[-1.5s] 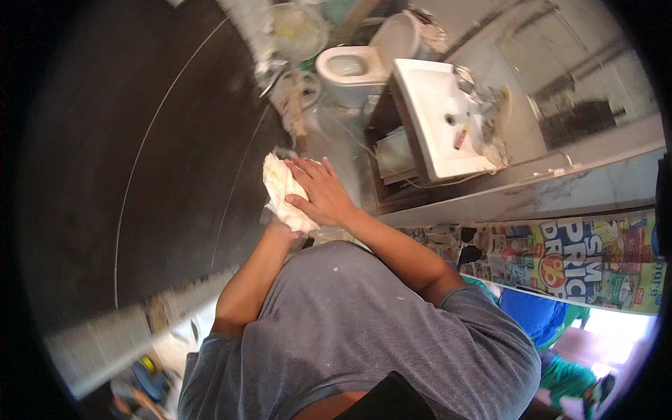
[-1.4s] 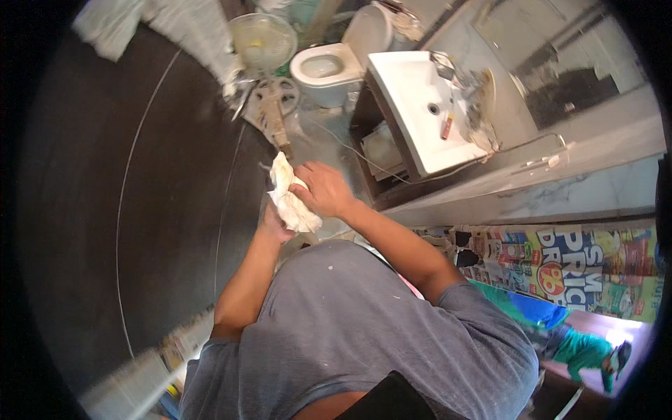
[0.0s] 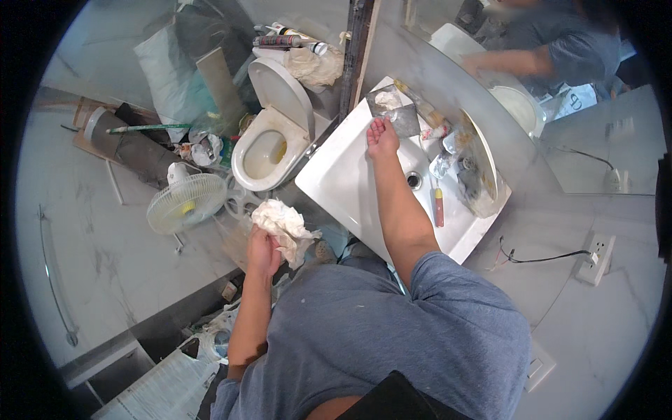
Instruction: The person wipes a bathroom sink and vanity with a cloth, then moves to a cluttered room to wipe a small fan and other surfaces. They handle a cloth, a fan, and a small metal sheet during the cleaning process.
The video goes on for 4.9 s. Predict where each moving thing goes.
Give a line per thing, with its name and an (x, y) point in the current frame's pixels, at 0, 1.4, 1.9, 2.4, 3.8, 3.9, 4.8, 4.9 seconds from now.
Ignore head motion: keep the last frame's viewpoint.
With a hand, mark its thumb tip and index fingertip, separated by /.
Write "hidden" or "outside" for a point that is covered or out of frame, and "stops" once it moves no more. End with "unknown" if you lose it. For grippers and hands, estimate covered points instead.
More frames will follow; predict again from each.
crumpled off-white cloth: (284, 228) (389, 145) (391, 165) (340, 213) (417, 377) (421, 382) outside outside
smooth gray metal scraper sheet: (401, 122) (413, 227) (442, 254) (472, 253) (347, 355) (348, 355) (317, 355) (317, 351)
putty-stained metal scraper sheet: (386, 100) (386, 100) (395, 127) (383, 189) (434, 414) (434, 419) outside outside
left hand: (271, 224)/(275, 208) (383, 125)/(397, 126) (386, 133)/(394, 135) (365, 193)/(365, 197) (422, 390)/(433, 386) (425, 397)/(435, 392) outside outside
right hand: (388, 117)/(382, 120) (426, 244)/(425, 229) (439, 265)/(441, 261) (462, 260)/(458, 253) (339, 351)/(342, 354) (339, 351)/(342, 353) (316, 357)/(313, 354) (318, 354)/(315, 350)

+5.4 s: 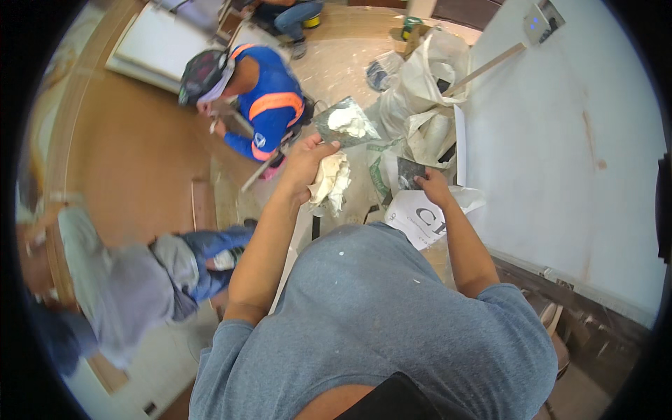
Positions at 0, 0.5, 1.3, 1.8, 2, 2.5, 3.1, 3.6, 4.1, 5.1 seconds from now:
crumpled off-white cloth: (331, 181) (380, 85) (407, 65) (398, 44) (407, 49) (412, 53) (409, 54) (412, 51) stops
smooth gray metal scraper sheet: (412, 174) (422, 97) (433, 47) (458, 62) (446, 49) (450, 54) (436, 41) (452, 52) (454, 57) (451, 51)
putty-stained metal scraper sheet: (346, 123) (401, 52) (433, 45) (425, 30) (431, 34) (440, 44) (438, 44) (435, 43) (444, 46) (439, 38)
left hand: (339, 144)/(341, 140) (394, 63)/(398, 64) (424, 54)/(428, 58) (414, 37)/(416, 41) (421, 40)/(422, 43) (428, 47)/(431, 51) (426, 47)/(427, 50) (425, 45)/(426, 48) (431, 45)/(432, 49) (429, 40)/(426, 41)
right hand: (417, 179)/(420, 177) (425, 111)/(427, 104) (433, 55)/(434, 52) (460, 62)/(460, 63) (449, 52)/(450, 49) (448, 59)/(449, 58) (436, 49)/(438, 46) (458, 58)/(457, 62) (464, 59)/(456, 53) (452, 56)/(453, 58)

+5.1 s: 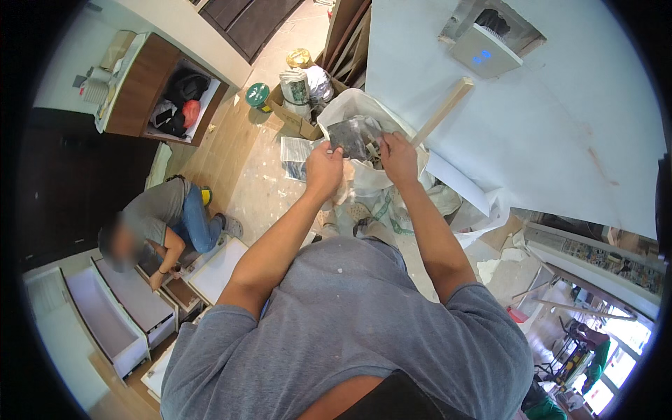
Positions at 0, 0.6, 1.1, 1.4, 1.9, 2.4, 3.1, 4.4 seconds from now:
crumpled off-white cloth: (343, 184) (325, 199) (344, 193) (350, 193) (349, 192) (335, 189) (338, 178) (358, 184)
smooth gray metal scraper sheet: (373, 133) (380, 136) (339, 152) (357, 138) (361, 133) (406, 131) (402, 133) (384, 140)
putty-stained metal scraper sheet: (348, 139) (323, 150) (344, 134) (347, 145) (350, 143) (344, 148) (348, 132) (354, 138)
left hand: (341, 150)/(336, 150) (320, 167)/(321, 166) (337, 156)/(343, 153) (343, 159)/(348, 157) (345, 161)/(349, 160) (338, 158)/(342, 162) (343, 143)/(347, 144) (355, 153)/(358, 151)
right hand: (383, 141)/(384, 140) (385, 148)/(391, 148) (356, 172)/(349, 155) (366, 148)/(360, 135) (369, 139)/(367, 128) (417, 123)/(410, 125) (411, 132)/(407, 130) (384, 145)/(385, 135)

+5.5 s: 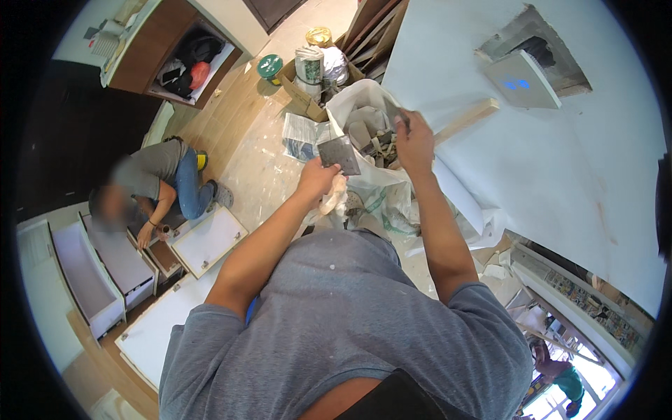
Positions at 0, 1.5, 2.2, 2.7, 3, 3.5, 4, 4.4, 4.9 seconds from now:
crumpled off-white cloth: (335, 197) (353, 222) (347, 194) (349, 201) (356, 208) (352, 204) (351, 203) (339, 190) (326, 219)
smooth gray metal scraper sheet: (397, 113) (426, 126) (379, 164) (376, 152) (385, 144) (385, 145) (375, 150) (404, 155) (343, 158)
putty-stained metal scraper sheet: (339, 156) (391, 164) (355, 140) (356, 150) (367, 163) (362, 160) (359, 155) (353, 144) (343, 120)
left hand: (337, 167)/(339, 164) (377, 165)/(390, 166) (354, 157)/(359, 143) (357, 164)/(363, 149) (362, 170)/(370, 156) (359, 167)/(365, 155) (359, 165)/(367, 154) (339, 150)/(349, 151) (350, 154)/(351, 167)
right hand: (403, 120)/(401, 111) (433, 124)/(402, 132) (401, 171)/(387, 158) (396, 160)/(384, 146) (395, 152)/(387, 138) (393, 155)/(386, 142) (388, 162)/(381, 148) (401, 156)/(397, 140) (350, 189)/(337, 177)

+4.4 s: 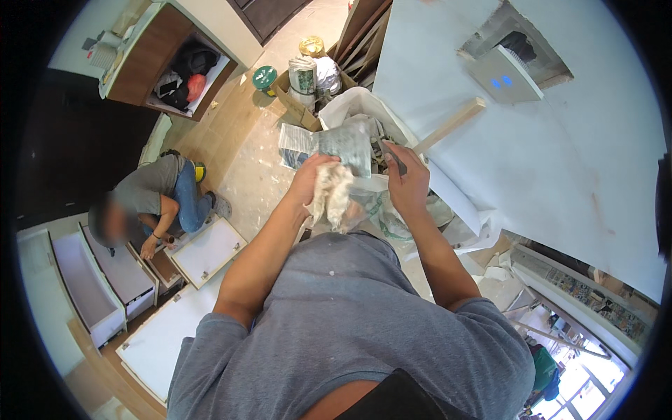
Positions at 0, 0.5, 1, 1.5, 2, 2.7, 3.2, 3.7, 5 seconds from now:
crumpled off-white cloth: (333, 195) (320, 223) (319, 225) (332, 213) (334, 192) (287, 226) (290, 202) (247, 187) (146, 130)
smooth gray metal scraper sheet: (394, 157) (332, 161) (403, 124) (382, 160) (396, 159) (396, 117) (343, 128) (266, 167) (135, 98)
putty-stained metal scraper sheet: (344, 150) (333, 127) (339, 149) (360, 142) (337, 139) (280, 168) (272, 154) (216, 162) hidden
left hand: (331, 156)/(340, 156) (341, 159)/(343, 171) (321, 158)/(315, 184) (335, 149)/(338, 176) (334, 144)/(337, 166) (277, 174)/(288, 192) (269, 166)/(281, 168) (221, 173)/(231, 165) (134, 108)/(142, 107)
right hand: (391, 159)/(386, 144) (341, 191)/(327, 179) (414, 115)/(407, 107) (390, 133)/(369, 140) (393, 161)/(389, 148) (398, 128)/(401, 126) (350, 135)/(352, 122) (271, 162)/(266, 153) (138, 103)/(141, 99)

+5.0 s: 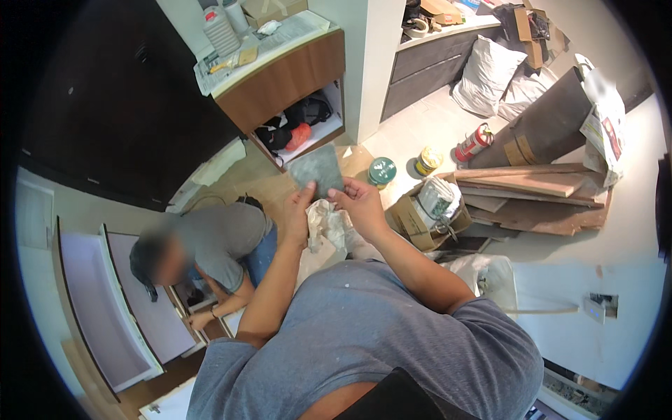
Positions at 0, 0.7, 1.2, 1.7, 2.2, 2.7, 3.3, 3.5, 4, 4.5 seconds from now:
crumpled off-white cloth: (327, 233) (359, 75) (322, 88) (305, 82) (302, 84) (325, 94) (296, 91) (320, 83) (322, 86) (327, 95)
smooth gray metal scraper sheet: (315, 172) (295, 78) (285, 69) (246, 51) (267, 53) (265, 45) (271, 45) (268, 50) (262, 60) (261, 62)
putty-stained metal scraper sheet: hidden (316, 73) (304, 59) (292, 64) (300, 60) (297, 36) (309, 36) (326, 46) (301, 73) (305, 81)
left hand: (309, 186)/(319, 189) (284, 74)/(296, 82) (271, 68)/(285, 72) (238, 56)/(251, 54) (261, 53)/(272, 55) (259, 48)/(269, 47) (265, 49)/(274, 49) (257, 47)/(268, 49) (253, 55)/(262, 59) (253, 55)/(264, 57)
right hand: (332, 192)/(329, 183) (358, 70)/(360, 66) (325, 67)/(322, 73) (301, 67)/(307, 63) (302, 64)/(310, 60) (332, 74)/(332, 77) (306, 67)/(306, 65) (334, 57)/(332, 57) (319, 67)/(323, 71) (324, 74)/(328, 79)

